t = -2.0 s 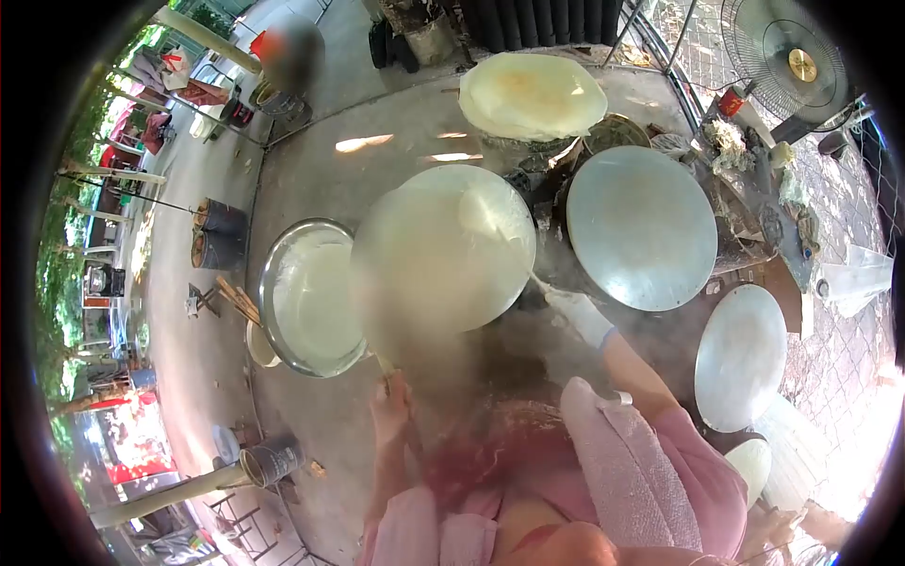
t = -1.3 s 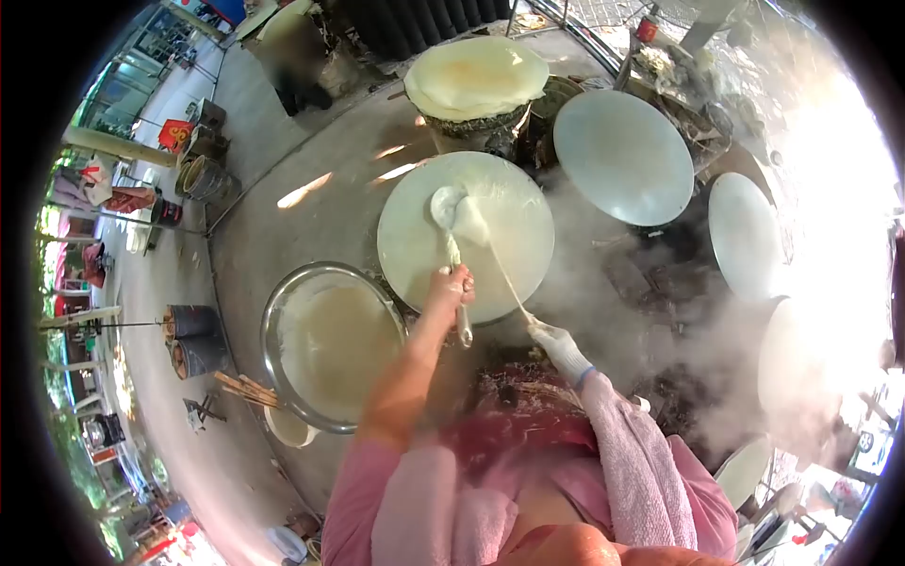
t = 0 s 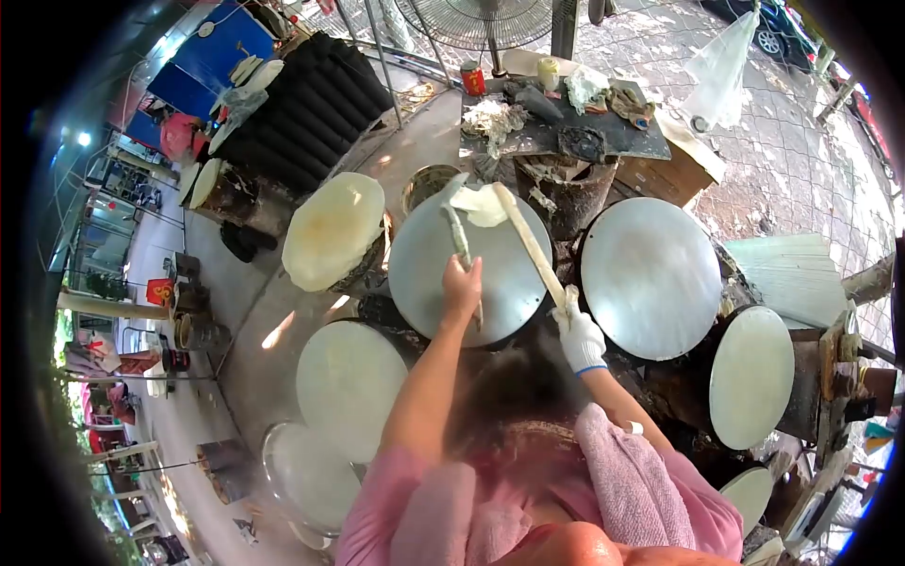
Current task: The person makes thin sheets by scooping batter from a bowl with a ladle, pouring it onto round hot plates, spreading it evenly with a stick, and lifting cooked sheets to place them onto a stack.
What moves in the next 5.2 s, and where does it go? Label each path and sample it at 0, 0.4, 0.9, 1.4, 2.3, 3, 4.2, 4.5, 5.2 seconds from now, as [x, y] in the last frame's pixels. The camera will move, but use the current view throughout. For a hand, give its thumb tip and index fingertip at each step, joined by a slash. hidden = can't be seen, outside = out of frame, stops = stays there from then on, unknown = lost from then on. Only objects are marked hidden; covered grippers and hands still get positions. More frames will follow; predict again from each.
metal ladle: [458, 238] [356, 277] [338, 345] [355, 367] [375, 367] [427, 354] [364, 399] [380, 403] [390, 408]
long wooden spreading stick: [534, 250] [518, 241] [471, 255] [468, 246] [453, 233] [488, 296] [498, 269] [503, 286] [492, 200]
left hand: [477, 253]/[469, 258] [378, 318]/[379, 325] [362, 379]/[369, 384] [384, 393]/[389, 400] [402, 396]/[406, 404] [438, 403]/[431, 406] [398, 436]/[403, 439] [416, 440]/[420, 442] [424, 443]/[427, 445]
right hand: [556, 315]/[572, 287] [540, 297]/[549, 287] [498, 289]/[500, 296] [524, 260]/[520, 258] [512, 233]/[506, 232] [554, 282]/[543, 280] [527, 319]/[539, 327] [551, 322]/[564, 325] [519, 212]/[523, 194]

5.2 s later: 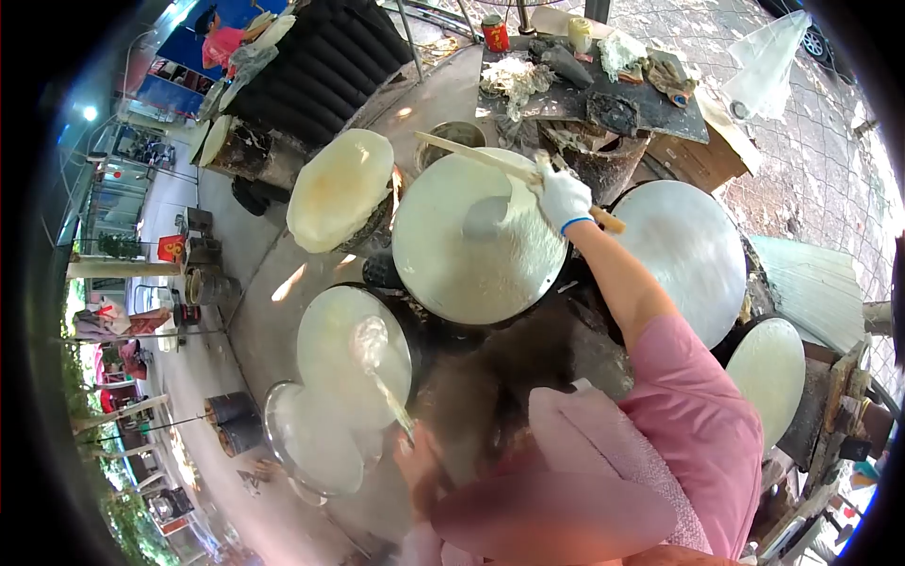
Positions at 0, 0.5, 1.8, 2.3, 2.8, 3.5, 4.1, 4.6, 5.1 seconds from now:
metal ladle: [383, 386] [406, 345] [438, 309] [407, 323] [695, 493] [752, 515] [727, 564] outside [712, 561]
long wooden spreading stick: [506, 168] [541, 265] [484, 305] [534, 379] [687, 536] [775, 565] outside outside outside
thin round cooked sheet: hidden hidden [710, 528] [710, 528] [710, 528] [744, 552] outside stops
left hand: [415, 425]/[418, 426] [433, 387]/[438, 391] [452, 318]/[452, 325] [382, 341]/[406, 346] [666, 496]/[669, 511] [743, 515]/[737, 526] outside outside [707, 560]/outside
right hand: [536, 184]/[542, 164] [572, 321]/[568, 310] [492, 363]/[504, 346] [540, 433]/[559, 411] [667, 554]/[686, 554] outside outside outside outside

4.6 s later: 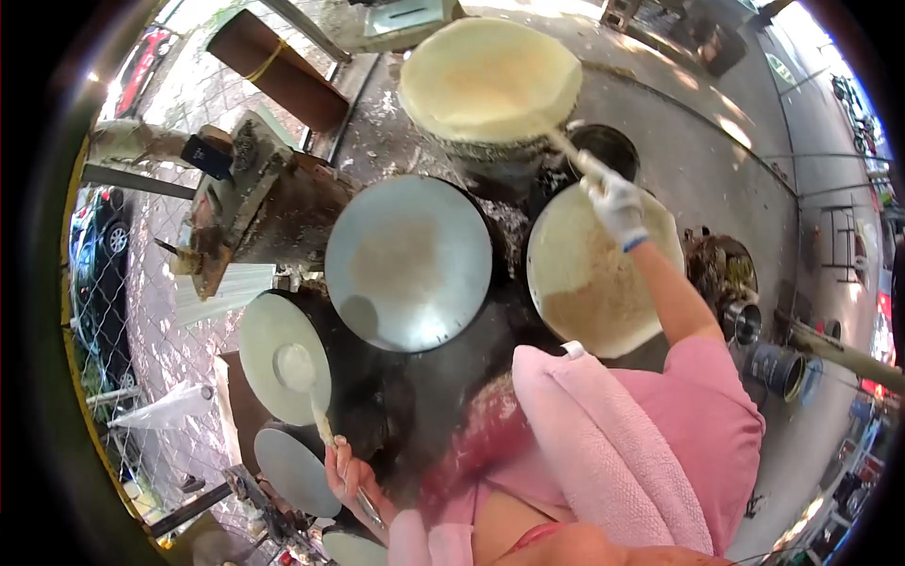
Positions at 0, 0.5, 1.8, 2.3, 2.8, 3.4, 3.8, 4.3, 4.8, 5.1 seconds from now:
metal ladle: [320, 417] [330, 426] [416, 518] outside outside [594, 555] [620, 558] outside outside [636, 490]
long wooden spreading stick: [568, 151] [521, 324] [576, 77] [547, 352] [492, 547] [566, 539] [623, 541] [574, 565] [576, 497] [693, 356]
thin round cooked sheet: [600, 272] [600, 272] [475, 60] [482, 76] stops
left hand: [323, 450]/[336, 442] [328, 456]/[341, 452] [432, 539]/[439, 527] outside outside [600, 554]/[605, 549] [626, 556]/[626, 555] outside outside [621, 507]/[642, 505]
right hand: [588, 181]/[587, 159] [571, 352]/[579, 321] [560, 52]/[564, 55] [543, 91]/[542, 80] [551, 528]/[527, 533] [603, 530]/[580, 528] [641, 531]/[632, 522] [626, 533]/[609, 533] [639, 487]/[629, 472] [715, 402]/[717, 379]

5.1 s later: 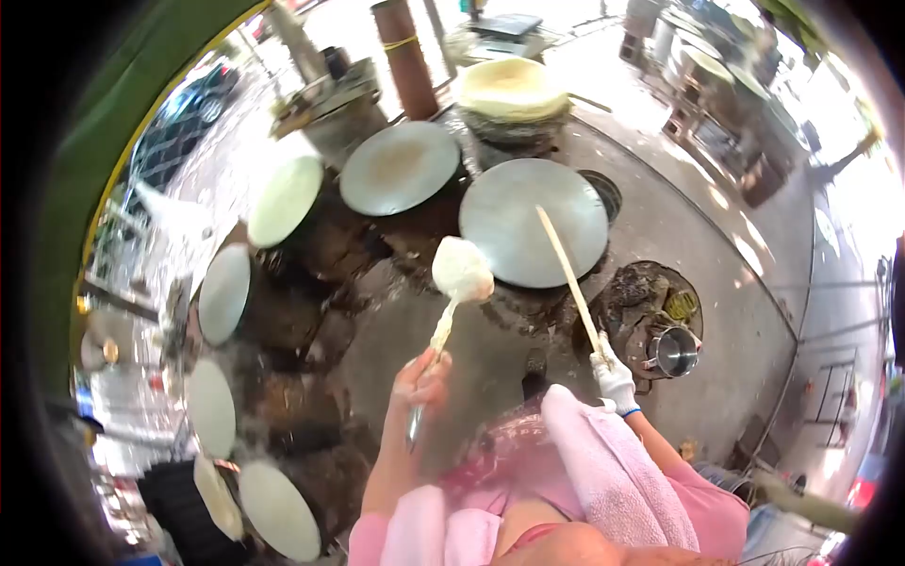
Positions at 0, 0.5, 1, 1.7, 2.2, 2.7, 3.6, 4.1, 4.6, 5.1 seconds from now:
metal ladle: [444, 325] [570, 199] [492, 173] [431, 191] [423, 225] [416, 237] [460, 249] [393, 211] [364, 247] [422, 252]
long wooden spreading stick: [573, 283] [601, 219] [590, 217] [578, 197] [551, 197] [538, 214] [546, 241] [465, 228] [477, 256] [550, 278]
left hand: [422, 349]/[443, 356] [577, 209]/[578, 219] [494, 208]/[487, 199] [436, 223]/[436, 233] [433, 254]/[431, 261] [427, 264]/[426, 272] [444, 277]/[436, 277] [392, 248]/[392, 252] [365, 281]/[365, 287] [426, 290]/[425, 296]
right hand: [595, 358]/[605, 337] [604, 280]/[620, 267] [582, 264]/[593, 261] [597, 243]/[600, 234] [585, 232]/[580, 228] [586, 239]/[579, 237] [599, 258]/[591, 256] [462, 250]/[453, 258] [485, 290]/[488, 303] [559, 313]/[566, 323]

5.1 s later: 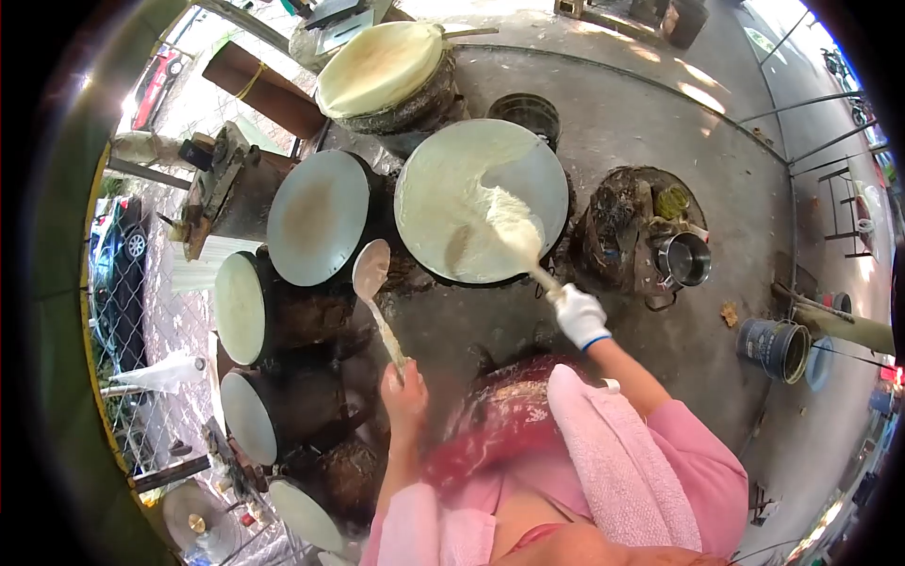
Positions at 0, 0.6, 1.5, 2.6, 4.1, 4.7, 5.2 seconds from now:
metal ladle: [383, 327] [396, 322] [447, 176] [383, 212] [236, 300] [243, 307] [243, 316]
long wooden spreading stick: [526, 260] [518, 165] [553, 203] [490, 258] [320, 177] [292, 214] [306, 203]
left hand: [411, 362]/[413, 367] [425, 357]/[424, 362] [460, 194]/[459, 203] [368, 240]/[382, 238] [250, 312]/[253, 314] [257, 321]/[259, 323] [257, 329]/[261, 334]
right hand: [554, 294]/[566, 298] [569, 195]/[574, 173] [589, 256]/[581, 246] [541, 299]/[543, 283] [336, 207]/[348, 195] [320, 215]/[328, 213] [331, 194]/[334, 190]

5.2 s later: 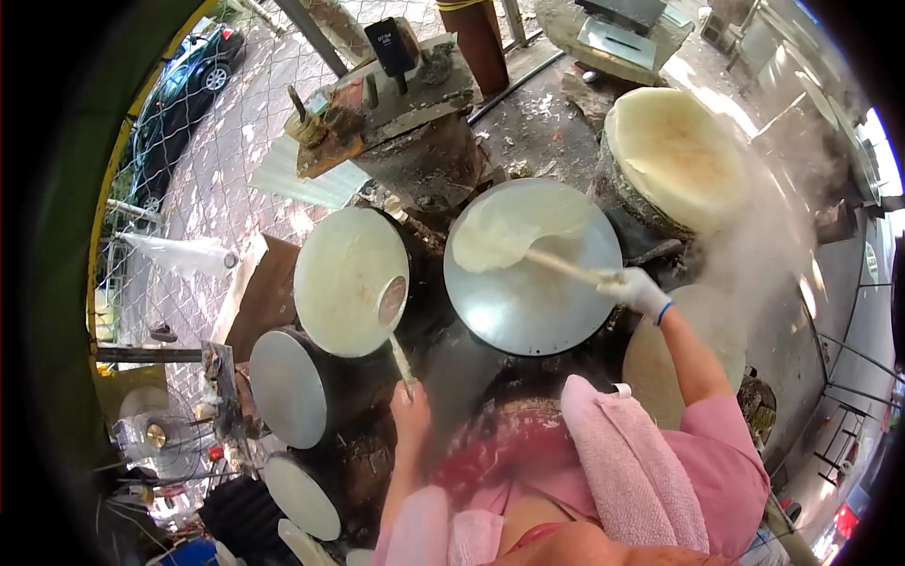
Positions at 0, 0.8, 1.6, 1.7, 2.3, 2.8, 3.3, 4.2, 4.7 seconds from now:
metal ladle: [397, 350] [429, 303] [407, 363] [381, 362] [380, 396] [423, 413] [422, 427] [439, 391] [447, 407]
long wooden spreading stick: [554, 263] [569, 256] [471, 327] [464, 319] [552, 304] [587, 285] [588, 217] [584, 326] [605, 313]
left hand: [417, 383]/[421, 391] [436, 339]/[427, 342] [416, 406]/[415, 405] [393, 405]/[395, 405] [403, 433]/[405, 433] [445, 447]/[446, 447] [448, 457]/[449, 457] [458, 431]/[460, 435] [467, 439]/[467, 445]
right hand: [602, 291]/[597, 277] [614, 286]/[609, 266] [482, 363]/[475, 375] [474, 353]/[473, 360] [564, 363]/[569, 371] [599, 345]/[601, 352] [616, 245]/[626, 220] [598, 378]/[593, 362] [622, 355]/[622, 337]

